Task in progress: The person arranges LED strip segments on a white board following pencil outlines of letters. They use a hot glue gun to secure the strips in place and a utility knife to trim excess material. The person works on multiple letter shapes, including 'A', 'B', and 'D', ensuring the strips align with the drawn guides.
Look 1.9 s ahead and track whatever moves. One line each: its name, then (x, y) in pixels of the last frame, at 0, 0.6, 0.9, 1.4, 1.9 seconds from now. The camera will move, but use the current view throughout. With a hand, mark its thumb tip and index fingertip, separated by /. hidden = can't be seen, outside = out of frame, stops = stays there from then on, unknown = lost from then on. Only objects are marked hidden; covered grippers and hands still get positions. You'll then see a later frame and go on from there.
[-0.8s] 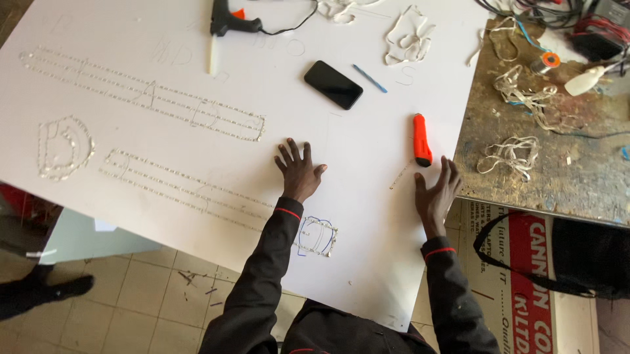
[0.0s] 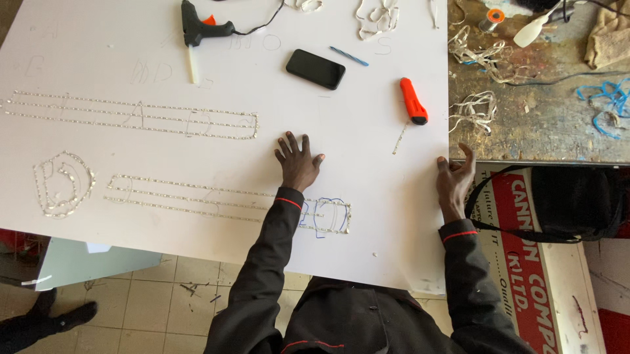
orange utility knife: (412, 101) (412, 101) (402, 95) (437, 66) (434, 70)
left hand: (323, 155)/(304, 137) (324, 154)/(304, 137) (325, 148)/(304, 133) (328, 112)/(304, 96) (310, 84)/(287, 71)
right hand: (443, 158)/(460, 142) (417, 132)/(423, 113) (399, 116)/(396, 102) (407, 92)/(412, 71) (362, 67)/(367, 55)

